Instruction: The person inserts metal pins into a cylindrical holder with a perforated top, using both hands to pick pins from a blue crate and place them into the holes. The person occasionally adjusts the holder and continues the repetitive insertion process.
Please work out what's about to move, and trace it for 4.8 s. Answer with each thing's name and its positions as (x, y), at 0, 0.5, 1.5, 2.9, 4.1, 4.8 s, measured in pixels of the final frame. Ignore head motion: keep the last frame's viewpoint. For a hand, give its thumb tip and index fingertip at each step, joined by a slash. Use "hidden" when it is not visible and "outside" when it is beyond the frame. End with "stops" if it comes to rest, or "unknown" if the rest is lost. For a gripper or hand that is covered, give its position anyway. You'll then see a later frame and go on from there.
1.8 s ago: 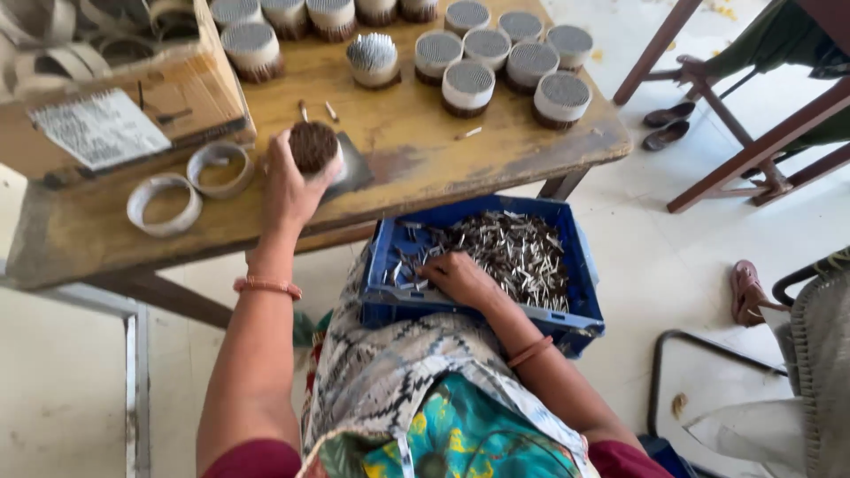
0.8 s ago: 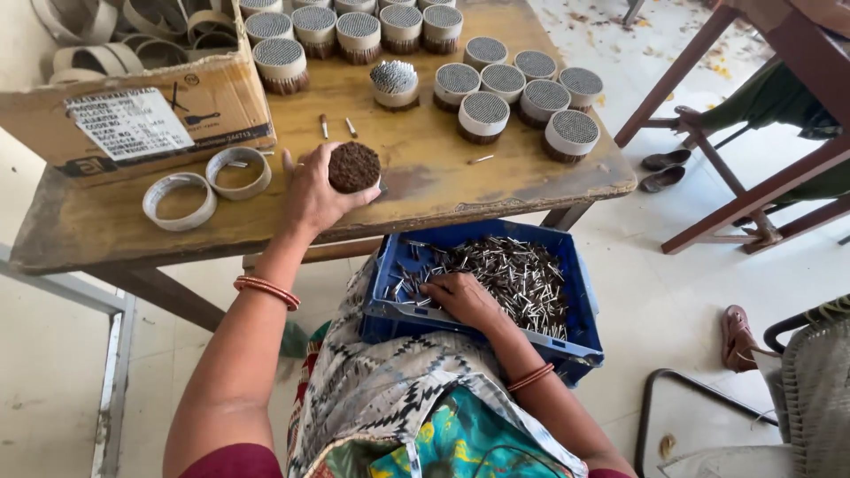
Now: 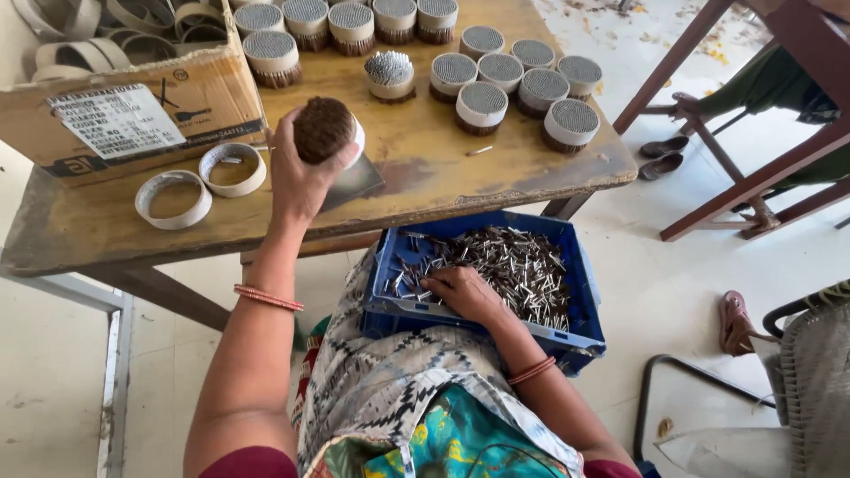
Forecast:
ring-bound bundle of metal-tipped brown bristles: (328, 134) (350, 165) (333, 151) (442, 294) (454, 302) (470, 303)
left hand: (357, 151)/(308, 109) (375, 191)/(335, 136) (362, 176)/(308, 126) (418, 313)/(466, 254) (443, 258)/(462, 250) (449, 265)/(468, 252)
right hand: (425, 283)/(432, 286) (427, 288)/(432, 291) (425, 280)/(430, 281) (456, 285)/(456, 258) (442, 325)/(492, 266) (454, 336)/(506, 264)

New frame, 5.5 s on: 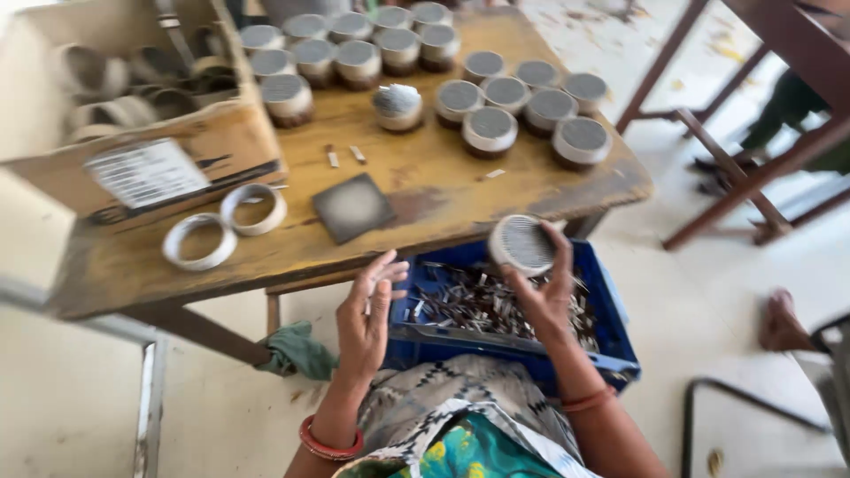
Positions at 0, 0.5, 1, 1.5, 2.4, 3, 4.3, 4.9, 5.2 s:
ring-bound bundle of metal-tipped brown bristles: (523, 246) (521, 131) stops
empty white cardboard ring: hidden hidden hidden hidden (153, 81) (415, 132) (447, 170) stops
handful of metal pins with brown bristles: hidden hidden hidden hidden hidden hidden (474, 252) (484, 286) (490, 264)
left hand: (382, 280)/(387, 251) (296, 304)/(308, 284) (146, 207)/(145, 188) (137, 140)/(136, 121) (145, 88)/(145, 84) (402, 125)/(410, 103) (477, 287)/(459, 250) (479, 310)/(478, 292) (489, 289)/(483, 288)
right hand: (503, 268)/(546, 223) (540, 212)/(551, 192) (457, 305)/(451, 303) (464, 320)/(462, 314) (462, 320)/(464, 317) (463, 304)/(470, 301) (476, 263)/(491, 256) (490, 298)/(487, 286) (496, 289)/(504, 270)

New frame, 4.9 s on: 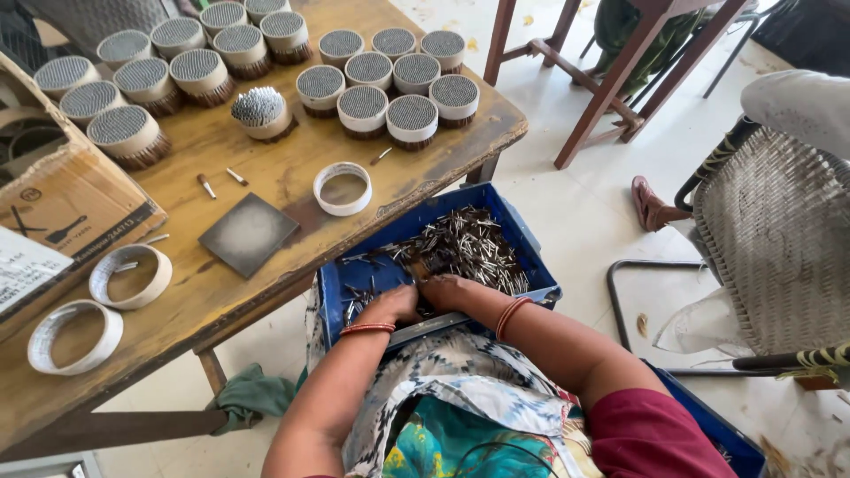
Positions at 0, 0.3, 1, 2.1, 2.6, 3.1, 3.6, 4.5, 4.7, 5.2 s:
handful of metal pins with brown bristles: (420, 289) (419, 269) (413, 253) (406, 268) (408, 271) (399, 259) (399, 273) (388, 267) (395, 267) (398, 259)
left hand: (420, 316)/(416, 297) (425, 292)/(420, 292) (415, 262)/(413, 266) (418, 267)/(418, 266) (428, 286)/(416, 263) (410, 262)/(407, 249) (396, 247)/(414, 259) (386, 242)/(392, 247) (396, 245)/(404, 250) (410, 258)/(415, 254)
right hand: (429, 300)/(424, 288) (429, 295)/(433, 272) (411, 273)/(425, 232) (420, 257)/(414, 248) (411, 272)/(402, 259) (408, 268)/(406, 246) (415, 268)/(408, 258) (414, 278)/(395, 265) (400, 302)/(382, 289) (412, 274)/(411, 262)

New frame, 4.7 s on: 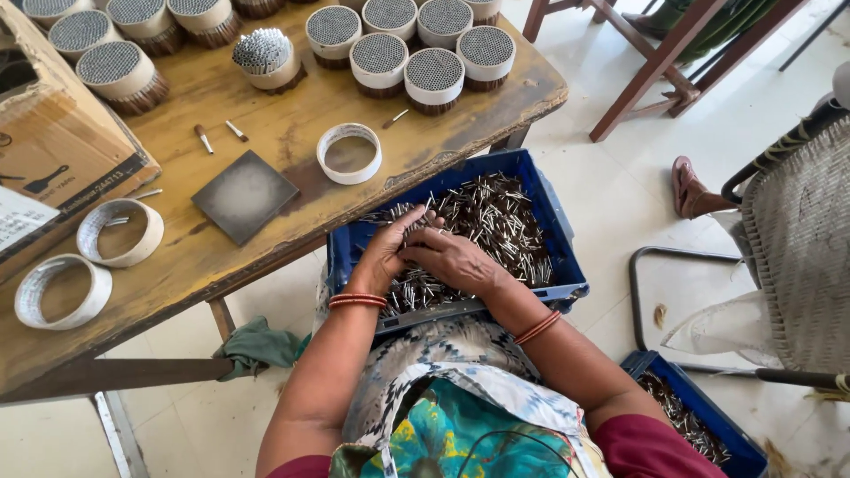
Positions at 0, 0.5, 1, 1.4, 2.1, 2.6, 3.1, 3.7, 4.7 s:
handful of metal pins with brown bristles: (417, 230) (421, 221) (433, 234) (437, 226) (436, 225) (427, 230) (424, 235) (431, 232) (423, 232)
left hand: (419, 207)/(427, 213) (434, 223)/(439, 219) (438, 223)/(444, 219) (445, 239)/(438, 219) (441, 241)/(438, 222) (432, 215)/(440, 214) (438, 243)/(441, 226) (433, 220)/(439, 219) (417, 202)/(429, 209)
right hand: (419, 267)/(402, 251) (436, 239)/(435, 225) (454, 222)/(445, 212) (440, 229)/(436, 204) (440, 235)/(439, 209) (448, 229)/(440, 216) (423, 259)/(417, 216) (452, 229)/(442, 214) (437, 240)/(430, 226)

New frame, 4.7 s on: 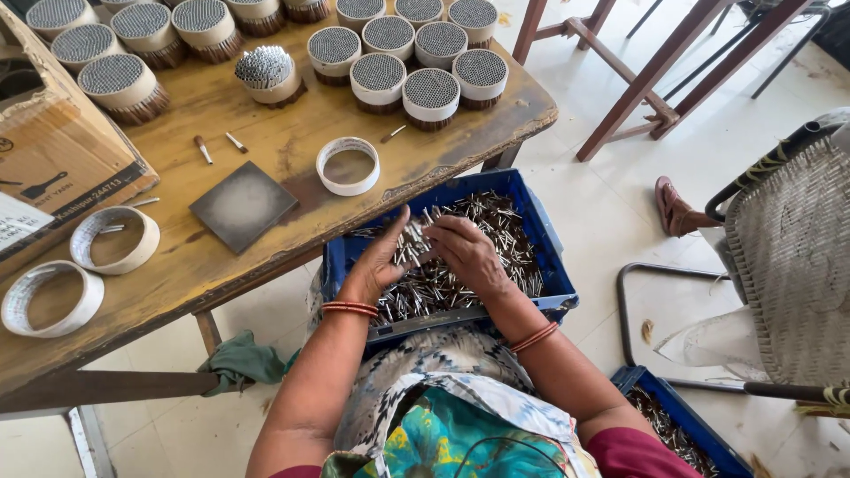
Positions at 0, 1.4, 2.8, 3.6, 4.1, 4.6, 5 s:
left hand: (408, 211)/(420, 218) (432, 241)/(436, 231) (425, 219)/(433, 215) (433, 241)/(431, 231) (436, 240)/(431, 231) (418, 221)/(424, 221) (432, 248)/(434, 234)
right hand: (429, 249)/(421, 235) (419, 261)/(413, 226) (436, 236)/(437, 224) (429, 247)/(421, 237) (430, 235)/(431, 210) (430, 241)/(425, 229) (417, 268)/(409, 228)

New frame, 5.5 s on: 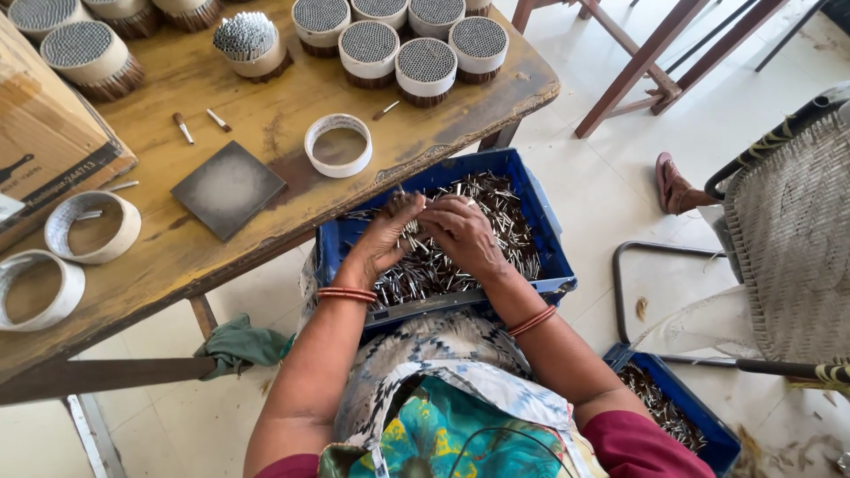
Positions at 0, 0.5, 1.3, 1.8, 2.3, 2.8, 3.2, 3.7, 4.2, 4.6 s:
left hand: (418, 209)/(418, 207) (428, 232)/(421, 218) (439, 227)/(441, 216) (435, 234)/(434, 222) (425, 225)/(422, 218) (431, 234)/(434, 216) (410, 207)/(409, 199) (426, 223)/(423, 209) (408, 201)/(409, 198) (413, 206)/(412, 200)
right hand: (430, 224)/(426, 212) (422, 227)/(420, 211) (431, 214)/(429, 198) (427, 223)/(421, 209) (423, 233)/(424, 220) (415, 256)/(406, 201) (430, 238)/(415, 207) (428, 229)/(424, 216) (408, 253)/(395, 240) (423, 238)/(414, 217)

